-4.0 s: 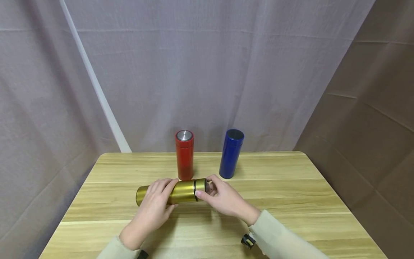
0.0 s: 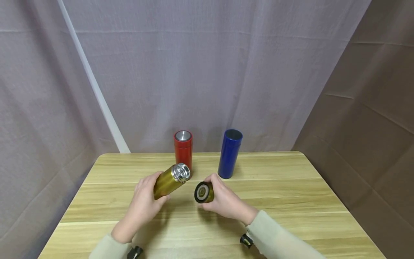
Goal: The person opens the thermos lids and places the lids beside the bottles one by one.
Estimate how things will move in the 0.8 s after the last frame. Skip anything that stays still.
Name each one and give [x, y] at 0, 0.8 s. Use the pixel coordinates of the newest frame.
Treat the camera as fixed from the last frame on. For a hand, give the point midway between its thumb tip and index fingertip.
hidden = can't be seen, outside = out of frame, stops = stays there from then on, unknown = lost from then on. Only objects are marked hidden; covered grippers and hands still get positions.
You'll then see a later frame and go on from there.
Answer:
gold thermos bottle: [165, 183] [155, 173]
gold thermos lid: [204, 192] [192, 197]
left hand: [174, 184] [164, 169]
right hand: [208, 193] [196, 196]

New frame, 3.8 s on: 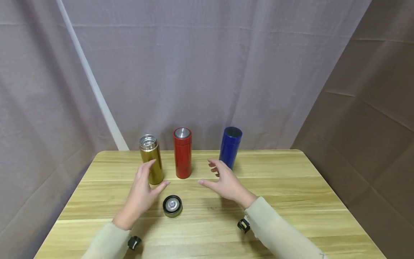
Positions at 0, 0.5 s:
left hand: [169, 170] [181, 167]
right hand: [210, 170] [208, 157]

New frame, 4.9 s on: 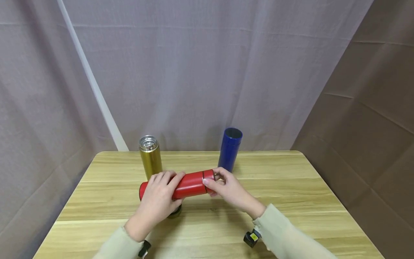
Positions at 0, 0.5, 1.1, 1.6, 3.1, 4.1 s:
red thermos lid: [210, 180] [210, 182] [210, 181] [212, 181] [208, 182] [208, 191]
right hand: [213, 177] [213, 180] [213, 181] [215, 179] [213, 182] [211, 190]

